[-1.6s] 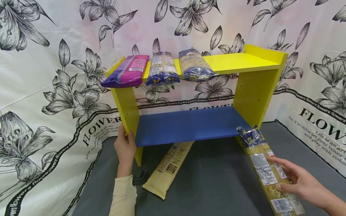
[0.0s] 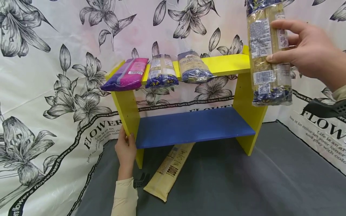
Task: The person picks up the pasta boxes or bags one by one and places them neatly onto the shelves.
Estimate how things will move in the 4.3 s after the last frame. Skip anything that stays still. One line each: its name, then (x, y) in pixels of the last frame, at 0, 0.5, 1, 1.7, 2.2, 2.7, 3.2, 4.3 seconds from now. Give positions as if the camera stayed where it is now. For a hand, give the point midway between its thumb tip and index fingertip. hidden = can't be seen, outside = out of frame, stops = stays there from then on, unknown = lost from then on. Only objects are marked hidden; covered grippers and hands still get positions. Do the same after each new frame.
clear spaghetti bag with blue ends and white labels: (269, 48) (238, 53) (233, 61) (233, 63) (232, 63) (226, 62) (220, 62) (223, 63)
right hand: (272, 44) (238, 45) (234, 51) (237, 49) (239, 67) (234, 66) (226, 64) (240, 62)

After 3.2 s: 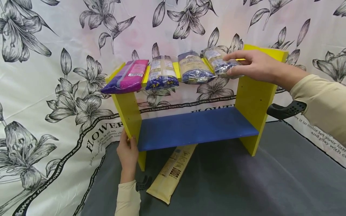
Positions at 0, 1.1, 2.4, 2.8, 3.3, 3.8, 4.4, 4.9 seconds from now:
right hand: (227, 64) (241, 61) (238, 154) (213, 157) (188, 154) (177, 155) (175, 156) (175, 163)

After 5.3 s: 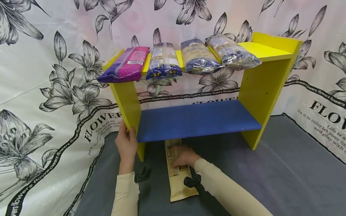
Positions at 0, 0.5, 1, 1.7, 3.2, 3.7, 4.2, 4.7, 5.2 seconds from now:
pale yellow pasta bag: (178, 167) (178, 166) (185, 173) (213, 189) hidden hidden (323, 39) (277, 50) (276, 54)
right hand: (174, 156) (175, 157) (182, 165) (210, 185) unknown

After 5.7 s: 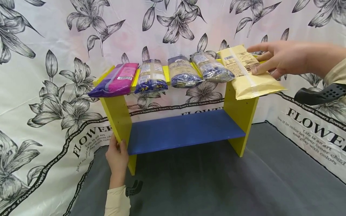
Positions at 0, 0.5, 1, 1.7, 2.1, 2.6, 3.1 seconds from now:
pale yellow pasta bag: (247, 71) (248, 70) (243, 67) (238, 66) (237, 66) (235, 64) hidden
right hand: (253, 60) (254, 63) (247, 59) (248, 77) (247, 79) (244, 75) unknown

